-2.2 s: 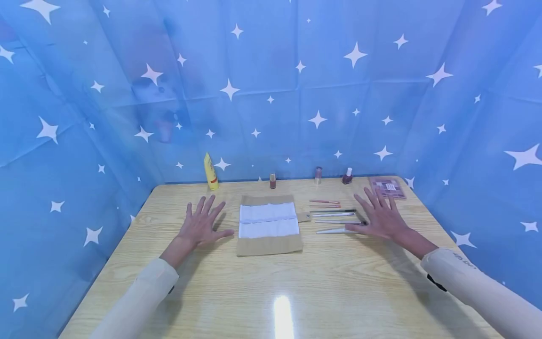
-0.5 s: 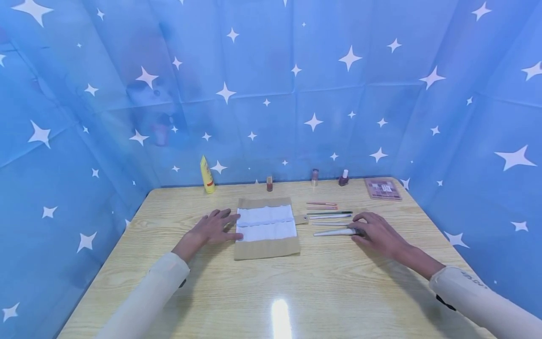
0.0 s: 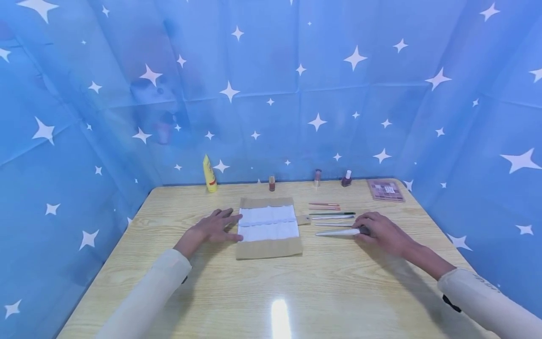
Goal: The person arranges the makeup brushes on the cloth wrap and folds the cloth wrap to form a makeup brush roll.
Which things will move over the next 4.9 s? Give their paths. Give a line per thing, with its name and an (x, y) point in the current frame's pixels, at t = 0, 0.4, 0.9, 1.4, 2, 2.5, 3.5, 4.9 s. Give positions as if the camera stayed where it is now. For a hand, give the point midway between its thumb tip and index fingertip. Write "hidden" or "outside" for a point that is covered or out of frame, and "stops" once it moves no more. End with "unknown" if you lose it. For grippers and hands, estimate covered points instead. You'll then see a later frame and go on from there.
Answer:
large white-handled powder brush: (342, 233) (345, 225) (336, 217) (319, 210) (300, 204) (281, 208) (250, 202) (246, 218)
right hand: (362, 233) (362, 223) (352, 207) (331, 198) (312, 188) (290, 189) (258, 187) (254, 207)

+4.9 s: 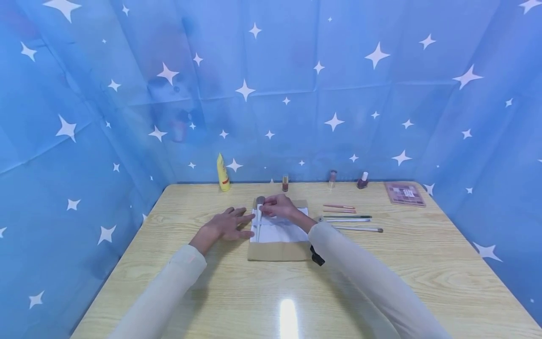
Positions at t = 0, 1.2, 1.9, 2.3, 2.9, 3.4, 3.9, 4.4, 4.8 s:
right hand: (267, 207) (268, 221) (278, 222) (289, 222) (317, 217) (348, 213) (367, 219) (379, 228) (381, 234)

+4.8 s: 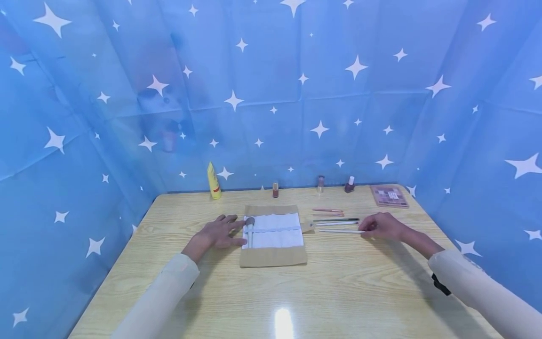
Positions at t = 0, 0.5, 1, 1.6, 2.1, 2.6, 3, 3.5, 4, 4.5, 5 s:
slim white brush with brown bristles: (344, 231) (344, 228) (339, 210) (306, 205) (289, 203) (271, 205) (264, 203) (261, 210) (261, 221) (259, 230) (260, 232)
right hand: (368, 234) (368, 223) (349, 198) (314, 188) (296, 186) (279, 187) (272, 185) (267, 193) (268, 205) (265, 220) (267, 224)

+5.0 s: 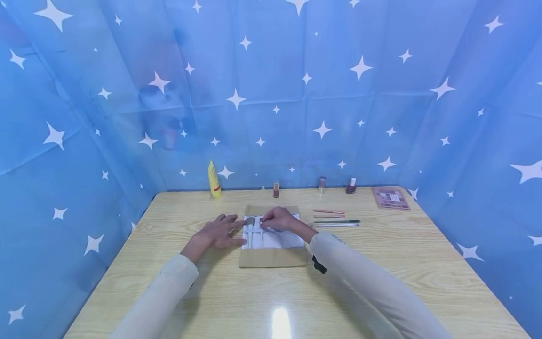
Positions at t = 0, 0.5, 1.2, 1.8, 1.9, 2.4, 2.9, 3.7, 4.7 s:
thin white makeup brush: (336, 225) (336, 225) (336, 225) (336, 225) (336, 225) (336, 225) (336, 225) (350, 231) (344, 222)
right hand: (268, 225) (274, 223) (296, 219) (331, 216) (336, 216) (361, 220) (366, 226) (364, 230) (356, 205)

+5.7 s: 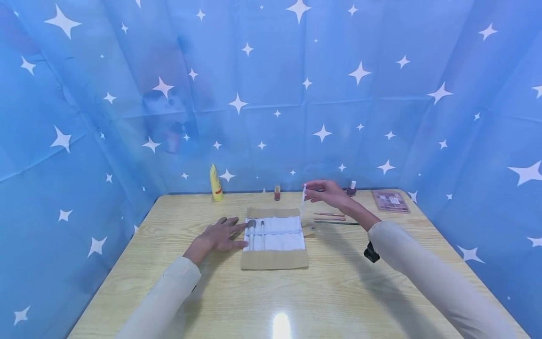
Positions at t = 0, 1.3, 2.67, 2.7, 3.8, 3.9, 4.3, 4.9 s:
thin white makeup brush: (302, 204) (273, 209) (274, 232) (274, 232) (275, 237) stops
right hand: (311, 190) (280, 194) (281, 218) (281, 219) (285, 223) (287, 223) (296, 218) (320, 213)

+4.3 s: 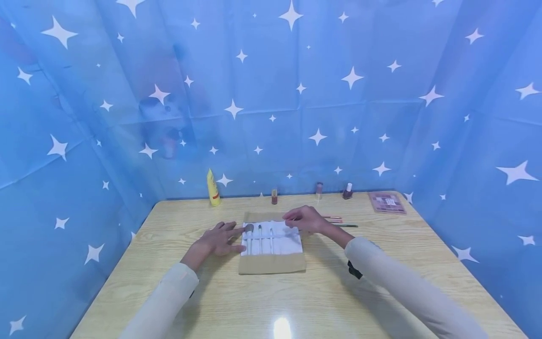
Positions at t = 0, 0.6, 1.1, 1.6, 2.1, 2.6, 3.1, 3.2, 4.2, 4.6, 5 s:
thin black makeup brush: (343, 225) (343, 225) (343, 225) (343, 225) (340, 224) (339, 229) (341, 221) (340, 219) (316, 209) (300, 211) (285, 211)
right hand: (292, 221) (316, 215) (342, 212) (356, 220) (358, 227) (358, 222) (351, 207) (348, 204) (320, 189) (306, 191) (295, 191)

